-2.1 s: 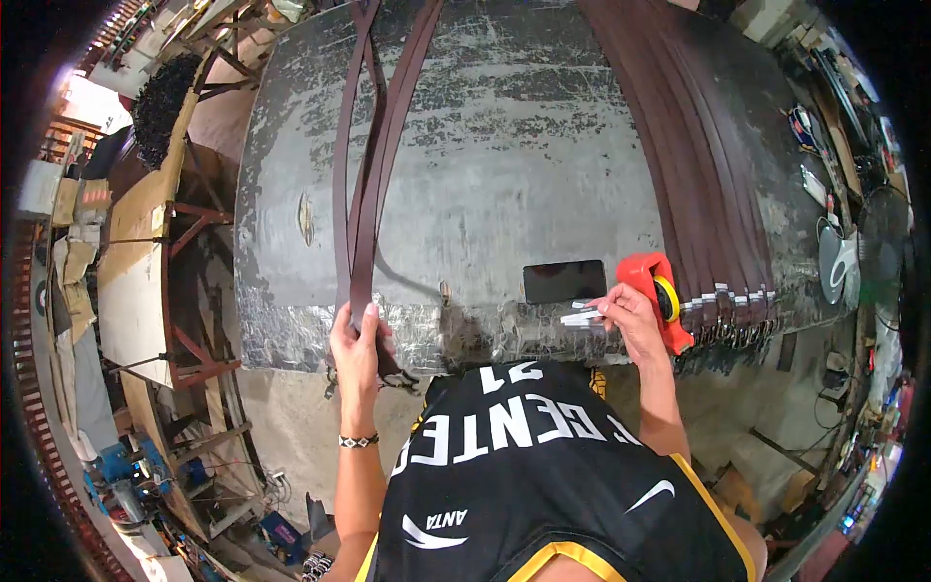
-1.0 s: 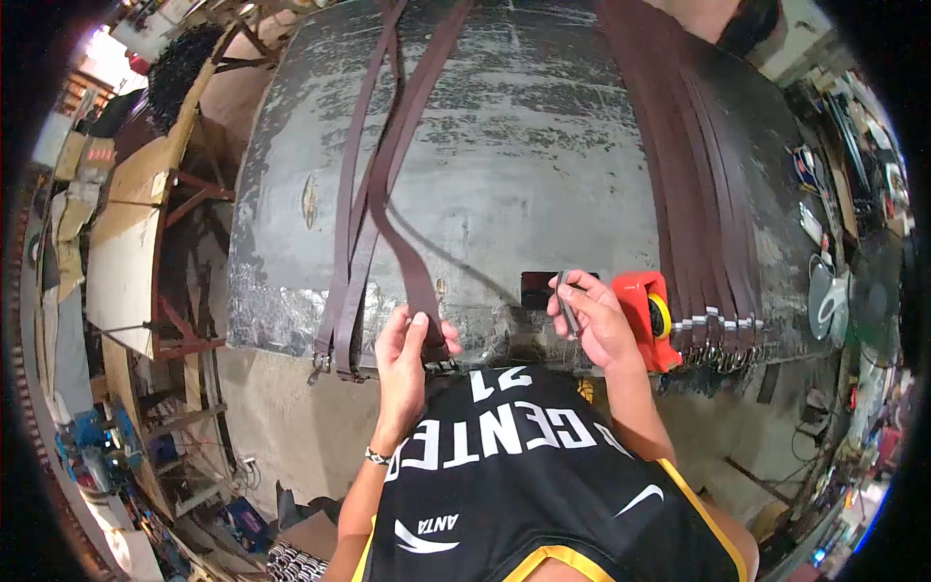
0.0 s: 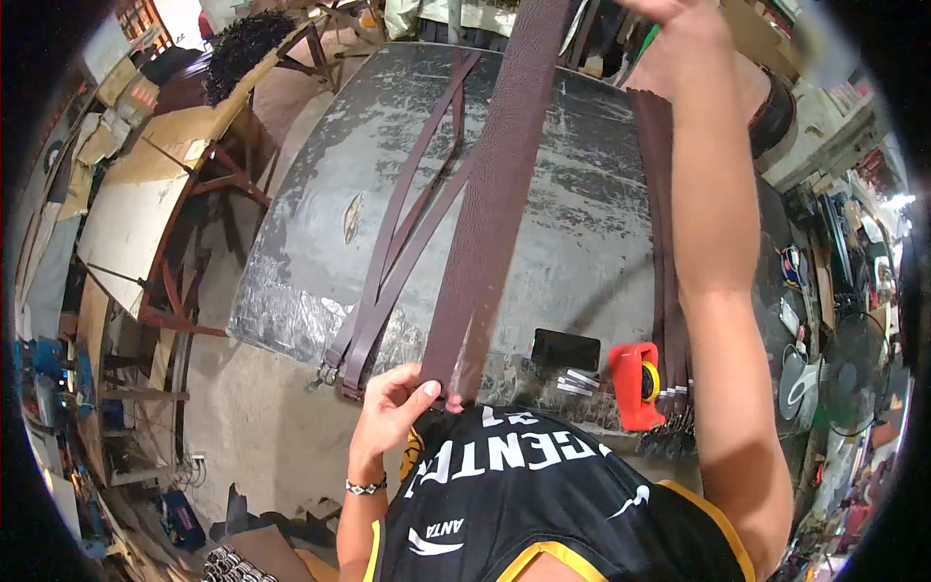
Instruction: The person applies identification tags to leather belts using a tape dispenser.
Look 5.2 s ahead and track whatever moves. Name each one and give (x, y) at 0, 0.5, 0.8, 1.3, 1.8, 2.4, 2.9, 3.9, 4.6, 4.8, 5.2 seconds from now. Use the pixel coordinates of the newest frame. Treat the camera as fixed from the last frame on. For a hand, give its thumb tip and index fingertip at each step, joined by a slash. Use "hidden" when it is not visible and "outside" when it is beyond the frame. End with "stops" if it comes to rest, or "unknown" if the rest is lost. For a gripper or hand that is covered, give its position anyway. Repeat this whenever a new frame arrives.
brown leather belt with buckle: (512, 131) (526, 178) (529, 191) (499, 212) (496, 221) (503, 225) (506, 228) (506, 229) (525, 223) (521, 225) (518, 228)
white paper tag strip: (560, 149) (577, 175) (585, 188) (522, 351) (466, 343) (473, 339) (475, 343) (482, 343) (470, 343) stops
white paper tag strip: hidden hidden hidden hidden hidden hidden hidden hidden (585, 277) (584, 281) (594, 319)
white paper tag strip: hidden hidden hidden hidden hidden hidden hidden (590, 358) (592, 331) stops

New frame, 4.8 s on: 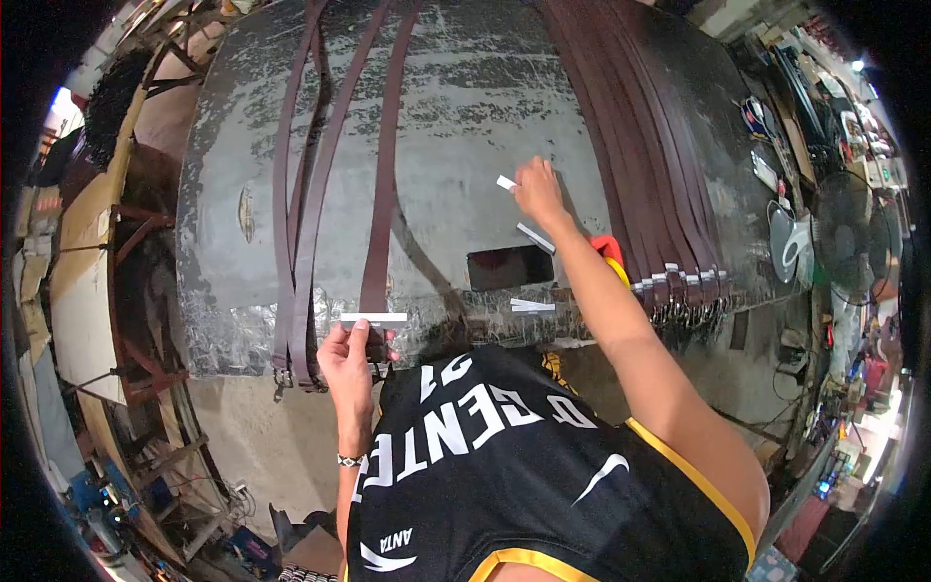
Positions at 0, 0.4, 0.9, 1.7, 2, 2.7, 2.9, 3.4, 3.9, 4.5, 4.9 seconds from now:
white paper tag strip: (372, 316) (376, 310) (379, 307) (390, 306) (393, 305) stops
white paper tag strip: (508, 183) (531, 223) (528, 221) hidden hidden hidden hidden hidden hidden hidden hidden
left hand: (360, 320)/(375, 323) (365, 313)/(375, 316) (367, 309)/(380, 313) (377, 308)/(389, 314) (380, 305)/(392, 311) (385, 307)/(395, 312) stops
right hand: (516, 188)/(521, 180) (542, 223)/(541, 218) (529, 234)/(535, 226) (537, 302)/(543, 291) (532, 321)/(541, 298) (536, 320)/(543, 312) (535, 320)/(543, 316) (527, 310)/(534, 304) (525, 303)/(538, 303) (530, 308)/(541, 298) (538, 302)/(547, 293)

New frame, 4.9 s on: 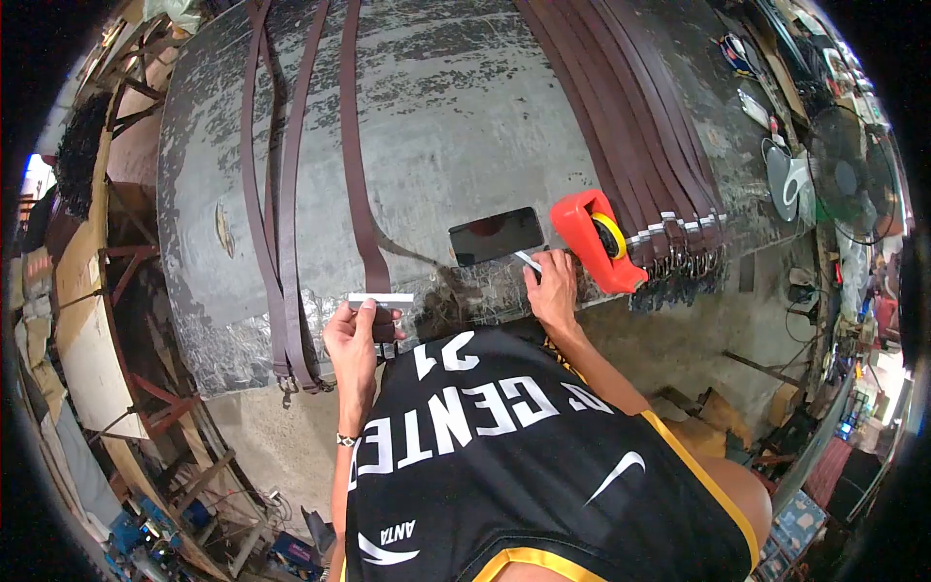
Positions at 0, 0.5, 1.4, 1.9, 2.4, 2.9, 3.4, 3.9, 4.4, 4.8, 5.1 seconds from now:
brown leather belt with buckle: (351, 147) (351, 147) (352, 146) (350, 148) (352, 146) (344, 157) (324, 172) (299, 171) (301, 167) (293, 171) (292, 169)
white paper tag strip: (380, 297) (379, 296) (383, 295) (380, 296) (384, 294) (376, 298) (354, 316) (332, 319) (339, 315) stops
small bunch of white tag strips: (531, 263) (533, 262) (535, 260) (536, 264) (534, 266) (527, 265) (511, 278) stops
left hand: (368, 300)/(382, 303) (368, 299)/(381, 303) (372, 297)/(383, 302) (369, 298)/(381, 302) (371, 296)/(384, 301) (365, 302)/(377, 308) (348, 321)/(361, 321) (324, 325)/(339, 322) (335, 323)/(348, 320) (333, 330)/(354, 328) (328, 330)/(353, 327)
right hand: (529, 270)/(538, 259) (531, 270)/(538, 258) (531, 265)/(537, 254) (539, 275)/(548, 264) (534, 274)/(542, 266) (521, 268)/(527, 264) (375, 315)/(384, 322) (358, 313)/(366, 316) (368, 314)/(377, 317) (365, 317)/(369, 320) (363, 318)/(368, 321)

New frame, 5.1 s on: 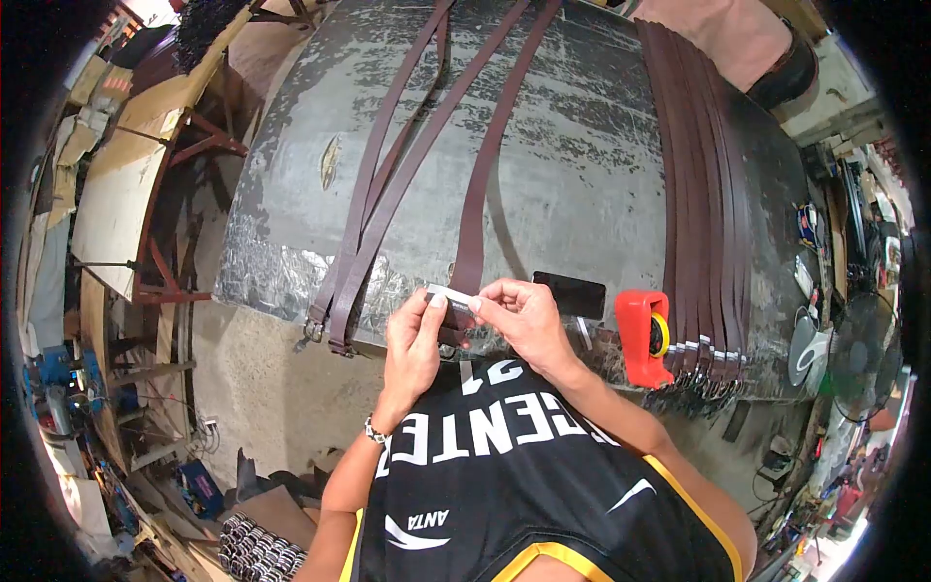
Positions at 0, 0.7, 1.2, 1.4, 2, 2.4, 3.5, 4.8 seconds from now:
left hand: (441, 297)/(459, 306) (449, 309)/(457, 307) (449, 308)/(454, 308) (454, 309)/(461, 308) (456, 306)/(460, 305) (437, 312)/(422, 296) (447, 302)/(450, 305) (442, 301)/(450, 303)
right hand: (476, 303)/(473, 308) (469, 309)/(472, 315) (485, 311)/(486, 314) (476, 311)/(473, 317) (474, 310)/(472, 315) (475, 303)/(480, 312) (475, 309)/(473, 310) (493, 292)/(483, 295)

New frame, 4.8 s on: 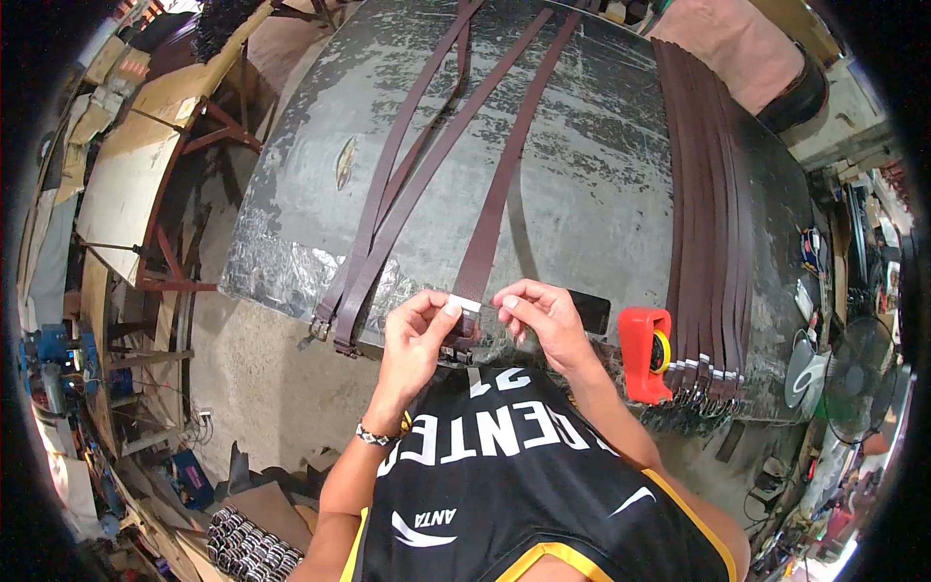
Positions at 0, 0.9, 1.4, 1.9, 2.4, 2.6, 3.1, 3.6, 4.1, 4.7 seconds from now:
brown leather belt with buckle: (508, 160) (490, 126) (498, 138) (502, 137) (501, 136) (501, 137) (501, 141) (486, 161) (473, 179) (471, 186)
white paper tag strip: (464, 303) (474, 242) (493, 268) (503, 265) (498, 262) (499, 262) (501, 269) (473, 265) (466, 293) (459, 300)
left hand: (457, 307)/(464, 309) (457, 264)/(478, 256) (489, 302)/(481, 250) (497, 301)/(489, 252) (491, 297)/(484, 255) (492, 297)/(485, 258) (491, 302)/(483, 264) (471, 293)/(463, 251) (464, 324)/(453, 288) (457, 328)/(445, 295)
right hand: (506, 301)/(496, 303) (484, 240)/(500, 251) (503, 266)/(516, 261) (508, 271)/(520, 261) (511, 270)/(514, 257) (510, 270)/(514, 259) (511, 277)/(516, 271) (482, 266)/(483, 262) (476, 293)/(475, 286) (469, 300)/(469, 293)

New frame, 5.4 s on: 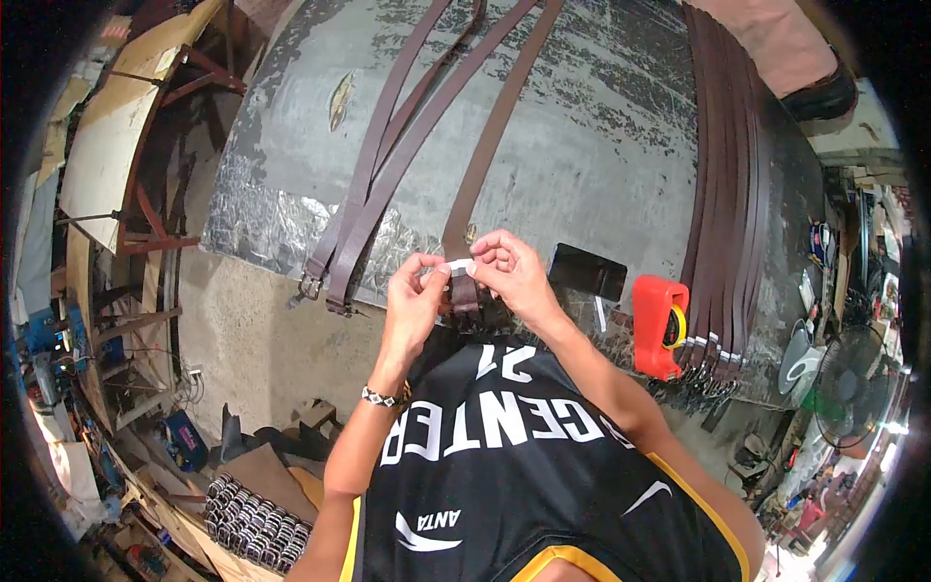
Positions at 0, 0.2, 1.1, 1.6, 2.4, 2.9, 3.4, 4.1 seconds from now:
brown leather belt with buckle: (490, 135) (490, 133) (485, 139) (488, 139) (510, 116) (515, 116) (525, 116) (536, 117)
white paper tag strip: (460, 266) (456, 269) (462, 288) (474, 297) (496, 280) (501, 284) (512, 284) (519, 278)
left hand: (446, 269)/(447, 264) (446, 275)/(446, 269) (451, 286)/(449, 286) (463, 294)/(460, 293) (482, 281)/(478, 277) (489, 287)/(485, 292) (498, 286)/(490, 293) (506, 291)/(511, 283)
right hand: (471, 266)/(475, 256) (465, 269)/(469, 259) (471, 286)/(477, 281) (482, 296)/(488, 287) (506, 286)/(509, 288) (509, 289)/(514, 294) (519, 290)/(527, 299) (532, 284)/(549, 294)

